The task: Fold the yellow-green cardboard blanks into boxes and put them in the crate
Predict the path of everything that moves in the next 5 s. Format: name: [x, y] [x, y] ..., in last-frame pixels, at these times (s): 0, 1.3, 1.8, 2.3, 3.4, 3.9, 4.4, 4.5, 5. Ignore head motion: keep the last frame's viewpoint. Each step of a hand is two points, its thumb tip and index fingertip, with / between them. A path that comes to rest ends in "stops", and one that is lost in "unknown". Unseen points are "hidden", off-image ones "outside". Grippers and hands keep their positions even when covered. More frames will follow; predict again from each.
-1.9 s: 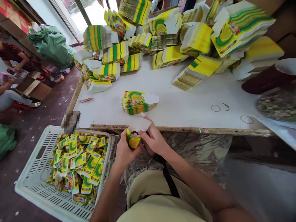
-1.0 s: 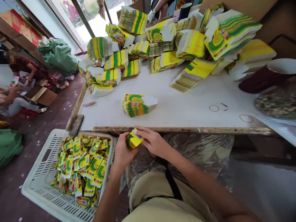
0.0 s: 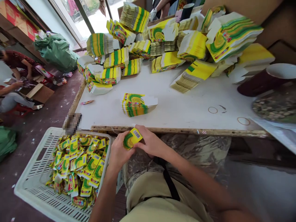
yellow-green cardboard box: [138, 99] [118, 132] [134, 136] [140, 140] [135, 135] hidden hidden hidden hidden
yellow-green cardboard box: hidden [137, 102] [137, 102] [137, 102] [137, 102] [137, 102] [113, 136] [113, 137] [132, 131]
left hand: [132, 144]/[128, 132] [116, 135]/[117, 123] [133, 159]/[123, 127] [146, 147]/[137, 130] [136, 143]/[131, 130] [92, 154]/[80, 147] [106, 138]/[118, 125] [103, 137]/[115, 129] [110, 137]/[114, 127]
right hand: [134, 143]/[132, 126] [129, 138]/[127, 133] [143, 136]/[137, 140] [137, 138]/[131, 130] [139, 140]/[136, 132] [143, 108]/[140, 101] [126, 151]/[126, 135] [123, 156]/[123, 140] [142, 130]/[139, 132]

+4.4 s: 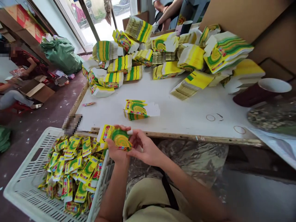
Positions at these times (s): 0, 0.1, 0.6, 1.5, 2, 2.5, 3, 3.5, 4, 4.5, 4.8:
yellow-green cardboard box: [117, 138] [116, 139] [134, 134] [141, 146] [140, 145] [137, 144] [135, 144] [135, 141] [133, 143] hidden hidden
left hand: [109, 139]/[120, 127] [107, 138]/[118, 131] [113, 139]/[116, 129] [145, 153]/[138, 136] [143, 153]/[138, 138] [138, 148]/[135, 137] [135, 150]/[133, 137] [135, 148]/[132, 135] [131, 150]/[127, 137] [81, 167]/[61, 161] [98, 151]/[91, 144]
right hand: [127, 153]/[128, 138] [124, 159]/[125, 142] [144, 134]/[140, 135] [137, 140]/[134, 132] [137, 138]/[133, 134] [141, 146]/[133, 133] [143, 144]/[138, 140] [141, 144]/[138, 139] [147, 144]/[145, 131] [150, 122]/[147, 113] [145, 115]/[143, 106]

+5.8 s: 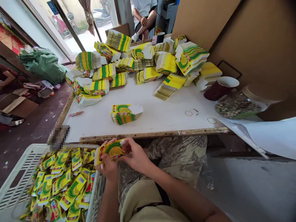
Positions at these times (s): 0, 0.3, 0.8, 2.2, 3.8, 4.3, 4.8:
yellow-green cardboard box: [111, 151] [109, 148] [111, 142] [128, 145] hidden hidden hidden
left hand: [102, 151]/[106, 139] [94, 150]/[107, 139] [97, 148]/[110, 137] [128, 151]/[122, 137] [77, 173]/[69, 170] [58, 176]/[43, 177] [72, 186]/[71, 187]
right hand: [121, 157]/[121, 147] [120, 155]/[122, 145] [121, 149]/[120, 144] [133, 144]/[123, 138] unknown

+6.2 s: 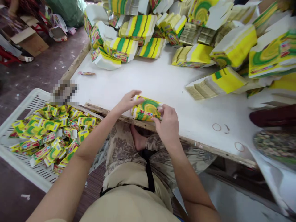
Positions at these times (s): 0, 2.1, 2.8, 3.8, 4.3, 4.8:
yellow-green cardboard box: [150, 107] [143, 144] [136, 138] hidden hidden hidden
yellow-green cardboard box: hidden [151, 108] [151, 108] [150, 107] [123, 127] [131, 140]
left hand: [142, 97]/[139, 94] [139, 151]/[144, 139] [134, 145]/[134, 131] [135, 139]/[129, 118] [120, 136]/[124, 124] [129, 158]/[129, 128]

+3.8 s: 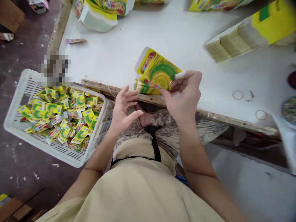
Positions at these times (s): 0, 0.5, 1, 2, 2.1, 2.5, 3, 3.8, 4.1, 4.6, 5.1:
yellow-green cardboard box: [158, 72] [125, 100] [137, 114] [135, 115] [134, 115] [135, 108] [74, 100] hidden hidden hidden hidden
yellow-green cardboard box: hidden [159, 72] [159, 72] [159, 72] [159, 72] [159, 72] [160, 69] [114, 102] [126, 103] [142, 113] [144, 117]
left hand: [141, 112]/[132, 89] [123, 107]/[127, 97] [135, 132]/[133, 101] [136, 121]/[131, 107] [135, 121]/[131, 107] [134, 115]/[133, 101] [94, 106]/[68, 94] [119, 102]/[117, 90] [113, 100]/[123, 100] [144, 128]/[141, 106] [143, 129]/[140, 110]
right hand: [159, 90]/[170, 79] [134, 112]/[134, 103] [142, 119]/[134, 121] [142, 120]/[134, 110] [138, 122]/[131, 111] [137, 116]/[132, 109] [154, 91]/[163, 71] [128, 119]/[129, 107] [141, 111]/[140, 110] [144, 113]/[155, 91] unknown

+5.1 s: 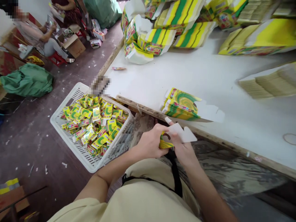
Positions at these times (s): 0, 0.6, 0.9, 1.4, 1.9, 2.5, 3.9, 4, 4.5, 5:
yellow-green cardboard box: [172, 138] [164, 130] [166, 131] [163, 128] hidden hidden hidden hidden hidden hidden
yellow-green cardboard box: [187, 102] [187, 102] [187, 102] [187, 102] [190, 100] [153, 120] [177, 137] [175, 136] [165, 131] [162, 124]
left hand: [168, 149]/[168, 130] [161, 139]/[163, 124] [163, 140]/[166, 124] [155, 133]/[157, 119] [140, 125]/[133, 109] [172, 125]/[158, 112] [174, 148]/[176, 131] [173, 148]/[173, 131] [164, 142]/[163, 125] [155, 130]/[157, 115]

